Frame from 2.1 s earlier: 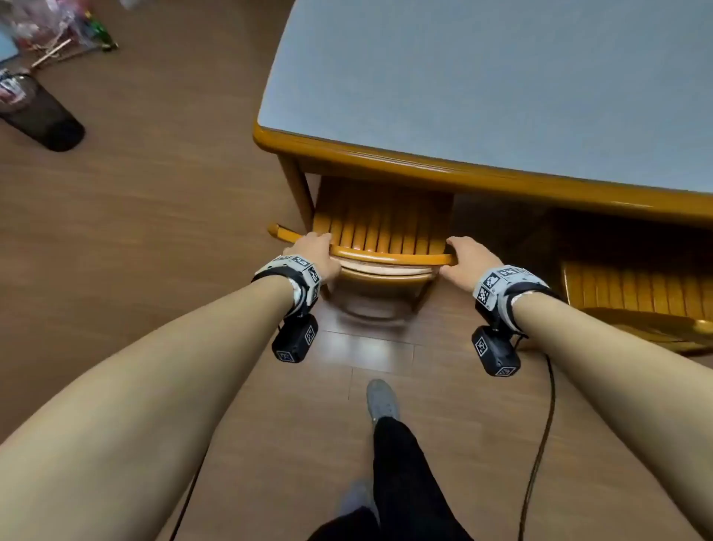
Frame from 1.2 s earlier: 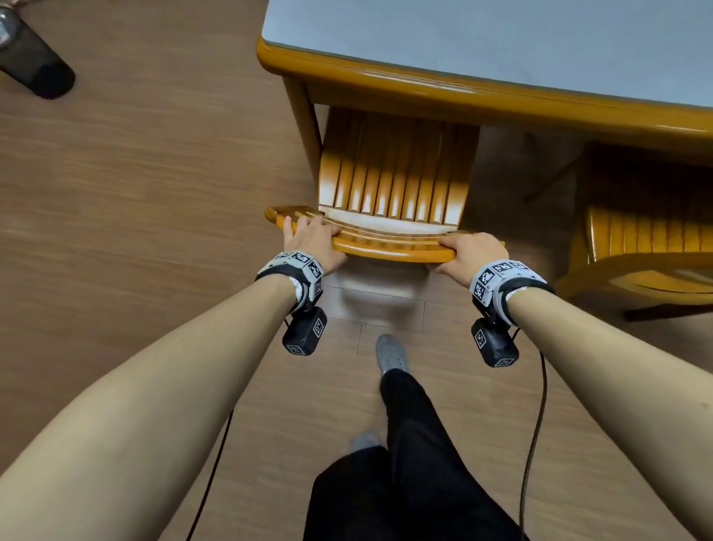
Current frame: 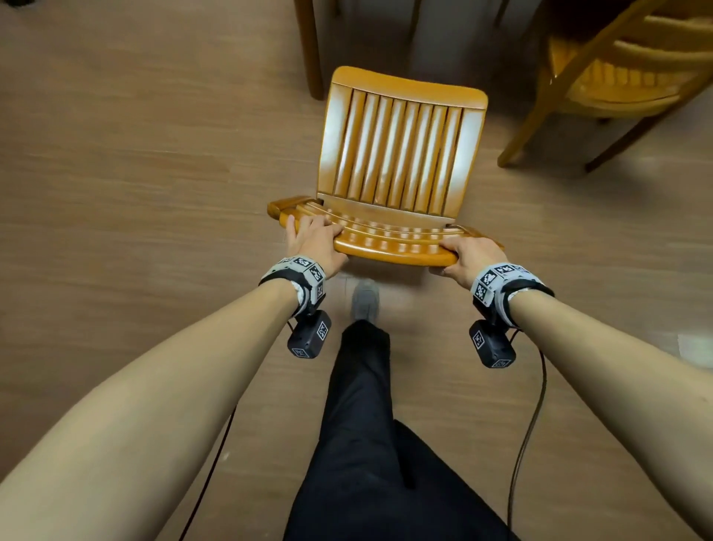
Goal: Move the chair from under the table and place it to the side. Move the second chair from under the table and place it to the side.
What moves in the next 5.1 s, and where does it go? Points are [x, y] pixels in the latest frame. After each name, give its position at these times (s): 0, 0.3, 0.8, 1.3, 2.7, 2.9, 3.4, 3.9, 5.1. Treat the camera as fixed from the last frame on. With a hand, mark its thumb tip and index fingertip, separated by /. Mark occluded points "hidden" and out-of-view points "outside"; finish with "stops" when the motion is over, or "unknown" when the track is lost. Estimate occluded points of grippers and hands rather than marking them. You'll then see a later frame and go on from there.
yellow wooden slatted chair: [396, 184] [395, 226] [399, 261] [394, 284] stops
left hand: [350, 254]/[343, 227] [351, 359]/[341, 322] [333, 424]/[328, 383] [354, 478]/[346, 434] outside/[673, 268] outside outside outside outside/[698, 31]
right hand: [435, 270]/[444, 261] [433, 371]/[442, 349] [425, 441]/[433, 404] [452, 472]/[459, 456] outside outside outside outside outside

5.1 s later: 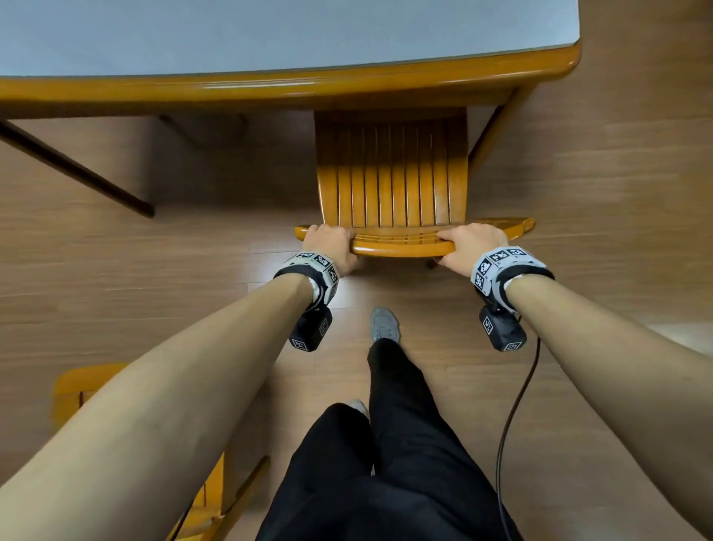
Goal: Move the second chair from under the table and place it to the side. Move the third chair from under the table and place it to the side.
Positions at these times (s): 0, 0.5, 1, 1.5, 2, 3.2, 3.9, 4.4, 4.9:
yellow wooden slatted chair: [393, 206] [397, 274] [407, 385] [424, 519] outside outside hidden hidden hidden
left hand: [358, 251]/[355, 244] [343, 374]/[345, 351] [359, 531]/[362, 496] outside outside outside outside outside outside
right hand: [438, 252]/[438, 246] [436, 393]/[434, 366] outside/[467, 528] outside outside outside outside outside outside

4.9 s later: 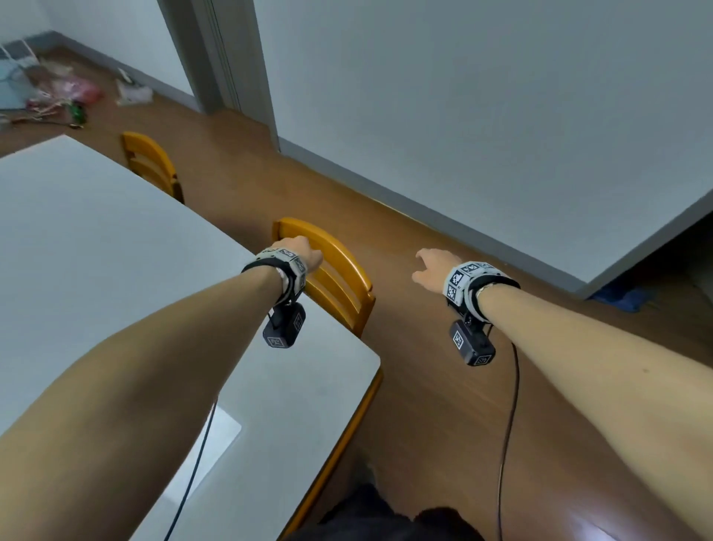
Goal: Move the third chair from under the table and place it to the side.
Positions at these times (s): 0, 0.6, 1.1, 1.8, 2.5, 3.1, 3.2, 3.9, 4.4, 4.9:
yellow wooden slatted chair: [332, 277] [332, 277] [332, 277] [310, 274] [311, 297] [326, 285] [332, 282] [385, 289] [417, 302] [437, 319]
left hand: [315, 256]/[303, 262] [311, 217]/[298, 225] [285, 243]/[272, 255] [339, 250]/[326, 270] [355, 248]/[344, 262] [392, 256]/[382, 262] [400, 259]/[388, 264] [471, 288]/[454, 287] [523, 337]/[508, 333] [548, 396]/[527, 377]
right hand: [417, 274]/[419, 257] [373, 195]/[364, 189] [322, 205]/[308, 205] [316, 228]/[304, 239] [321, 232]/[313, 242] [379, 224]/[372, 228] [391, 221]/[382, 229] [479, 250]/[473, 253] [550, 298]/[533, 297] [590, 367]/[581, 359]

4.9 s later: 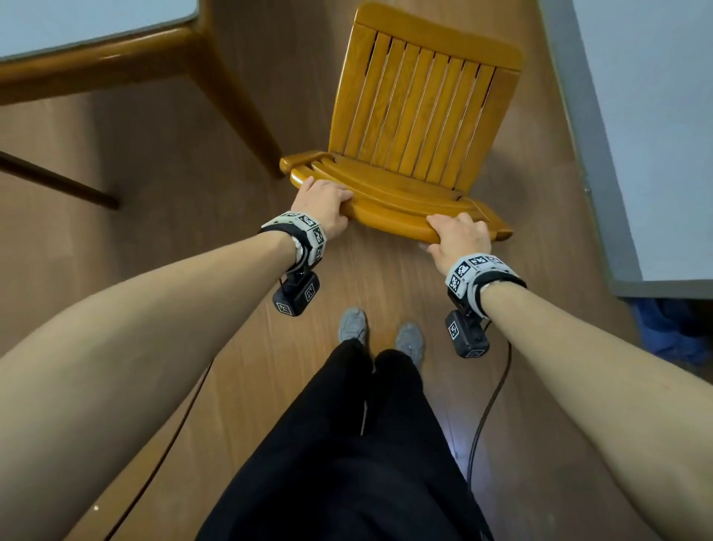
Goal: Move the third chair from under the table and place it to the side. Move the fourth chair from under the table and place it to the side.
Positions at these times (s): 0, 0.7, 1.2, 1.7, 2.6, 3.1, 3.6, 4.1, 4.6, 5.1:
yellow wooden slatted chair: [410, 139] [404, 162] [382, 166] stops
left hand: [344, 217]/[351, 190] [353, 222]/[357, 205] [449, 125]/[450, 89] outside outside outside outside outside outside outside
right hand: [423, 240]/[430, 230] [434, 240]/[438, 236] [569, 166]/[553, 142] outside outside outside outside outside outside outside

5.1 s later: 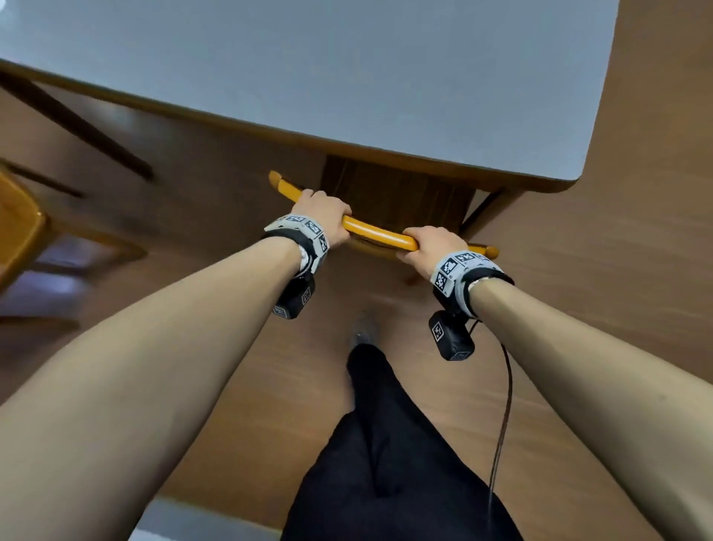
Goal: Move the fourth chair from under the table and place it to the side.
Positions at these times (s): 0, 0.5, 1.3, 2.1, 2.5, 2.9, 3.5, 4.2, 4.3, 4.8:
yellow wooden slatted chair: [388, 214] [361, 229] [401, 341] [480, 361] [487, 369] [471, 371] [449, 382] [312, 394] [287, 399] [157, 449]
left hand: [351, 230]/[351, 219] [359, 316]/[353, 312] [558, 440]/[529, 431] [685, 405]/[641, 407] [669, 392]/[631, 396] [639, 410]/[605, 408] [598, 452]/[565, 449] [396, 460]/[392, 462] [361, 460]/[360, 463] [178, 505]/[176, 513]
right hand: [399, 250]/[404, 246] [413, 315]/[419, 307] [574, 379]/[541, 372] [665, 340]/[649, 338] [632, 322]/[610, 329] [609, 315]/[588, 329] [554, 302]/[543, 314] [332, 308]/[335, 318] [293, 312]/[295, 323] [91, 368]/[95, 379]

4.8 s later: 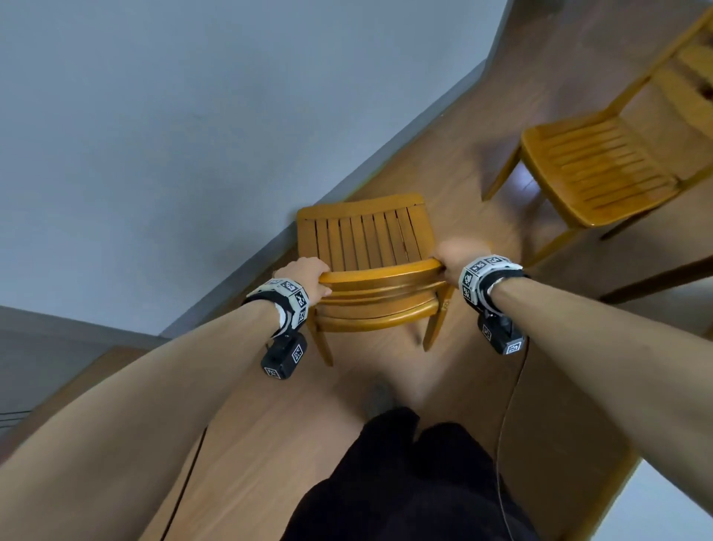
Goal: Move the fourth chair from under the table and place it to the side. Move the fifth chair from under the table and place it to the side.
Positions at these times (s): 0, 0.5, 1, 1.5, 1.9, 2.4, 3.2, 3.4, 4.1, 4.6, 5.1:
yellow wooden slatted chair: [370, 262] [367, 227] [360, 210] [365, 215] [372, 209] stops
left hand: [333, 287]/[329, 281] [363, 240]/[365, 240] [373, 213]/[376, 215] [397, 235]/[399, 232] [443, 157]/[421, 146] [556, 26]/[540, 15] outside outside outside outside outside
right hand: [444, 269]/[436, 269] [451, 197]/[450, 202] [443, 158]/[441, 168] [462, 169]/[449, 177] [506, 130]/[479, 114] [600, 47]/[592, 32] outside outside outside [668, 15]/[669, 38] outside

